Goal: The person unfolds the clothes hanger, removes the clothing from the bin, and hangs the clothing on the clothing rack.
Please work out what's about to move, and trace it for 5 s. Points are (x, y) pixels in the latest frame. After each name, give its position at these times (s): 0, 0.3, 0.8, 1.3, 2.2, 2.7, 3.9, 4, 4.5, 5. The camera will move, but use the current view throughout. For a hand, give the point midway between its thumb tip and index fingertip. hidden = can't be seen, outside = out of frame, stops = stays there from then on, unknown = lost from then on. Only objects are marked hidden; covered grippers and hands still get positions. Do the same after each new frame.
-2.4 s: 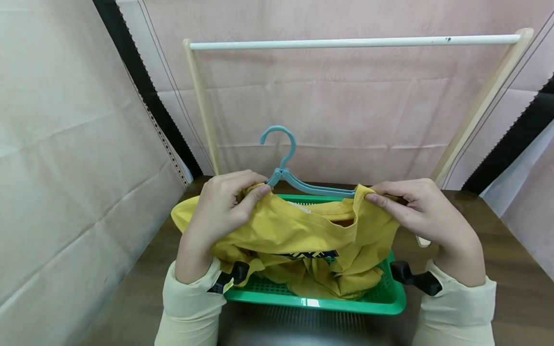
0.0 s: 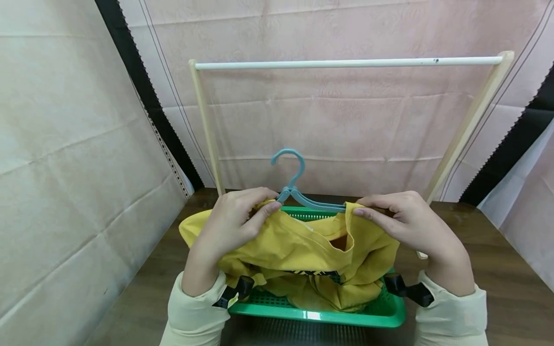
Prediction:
light blue folding hanger: (290, 190) (303, 201) (291, 190) (291, 189) (306, 197) (299, 190) (308, 185) (309, 186) (325, 200) (322, 205)
yellow printed T-shirt: (305, 259) (308, 266) (306, 261) (305, 259) (307, 263) (308, 262) (312, 259) (312, 259) (317, 262) (320, 263)
left hand: (279, 208) (289, 214) (279, 205) (280, 205) (292, 209) (286, 202) (271, 212) (273, 213) (293, 221) (302, 226)
right hand: (354, 215) (345, 219) (360, 218) (357, 214) (334, 213) (358, 219) (366, 212) (363, 213) (345, 220) (335, 221)

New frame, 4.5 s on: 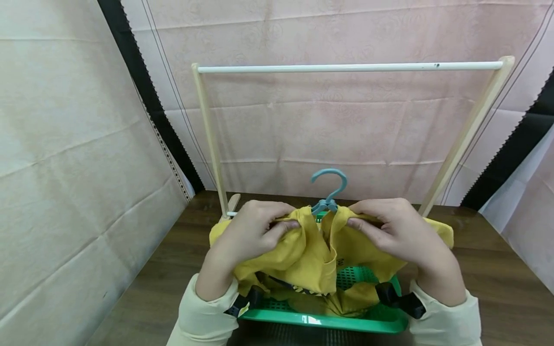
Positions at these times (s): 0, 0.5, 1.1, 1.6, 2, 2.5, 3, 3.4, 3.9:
light blue folding hanger: (326, 204) (323, 209) (317, 212) (319, 215) (311, 209) (308, 206) (308, 205) (309, 203) (312, 200)
left hand: (294, 225) (303, 229) (310, 229) (312, 231) (302, 228) (295, 225) (295, 226) (295, 224) (297, 216)
right hand: (346, 223) (336, 225) (324, 222) (324, 227) (340, 222) (361, 231) (358, 230) (358, 228) (361, 225)

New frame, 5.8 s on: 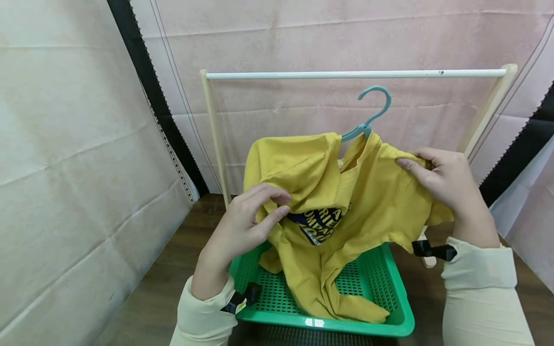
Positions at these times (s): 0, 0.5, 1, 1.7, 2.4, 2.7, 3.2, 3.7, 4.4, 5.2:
light blue folding hanger: (364, 127) (372, 101) (372, 99) (371, 102) stops
yellow printed T-shirt: (336, 213) (345, 195) (346, 193) (346, 194) (349, 195) stops
left hand: (287, 206) (285, 206) (285, 206) (284, 208) (299, 215) (306, 204) (307, 188) (305, 209) (298, 219) (295, 219)
right hand: (399, 162) (406, 134) (406, 128) (404, 129) (390, 139) (379, 152) (351, 185) (355, 214) (361, 225) (361, 222)

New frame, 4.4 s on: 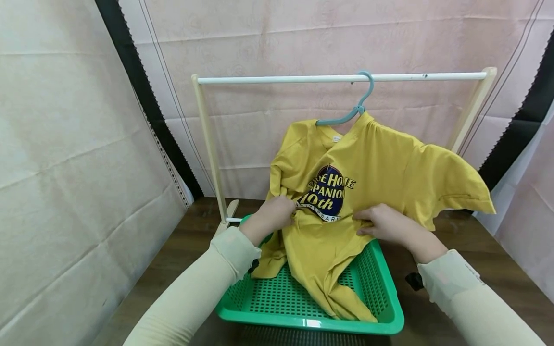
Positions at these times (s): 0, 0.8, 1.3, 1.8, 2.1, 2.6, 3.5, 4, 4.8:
left hand: (291, 221) (288, 221) (289, 220) (289, 214) (289, 201) (295, 204) (299, 225) (298, 224) (300, 217)
right hand: (353, 226) (353, 222) (353, 222) (360, 212) (365, 200) (359, 201) (341, 226) (342, 224) (345, 218)

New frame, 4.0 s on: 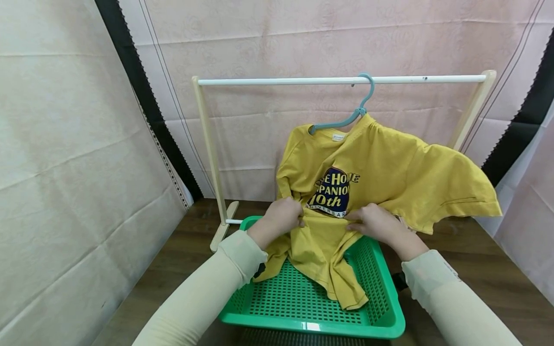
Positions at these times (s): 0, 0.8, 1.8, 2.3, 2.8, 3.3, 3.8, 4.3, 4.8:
left hand: (299, 225) (300, 219) (307, 213) (307, 216) (301, 232) (299, 224) (298, 208) (305, 220) (304, 229)
right hand: (343, 226) (346, 219) (348, 213) (341, 222) (341, 225) (340, 222) (346, 206) (344, 208) (338, 225)

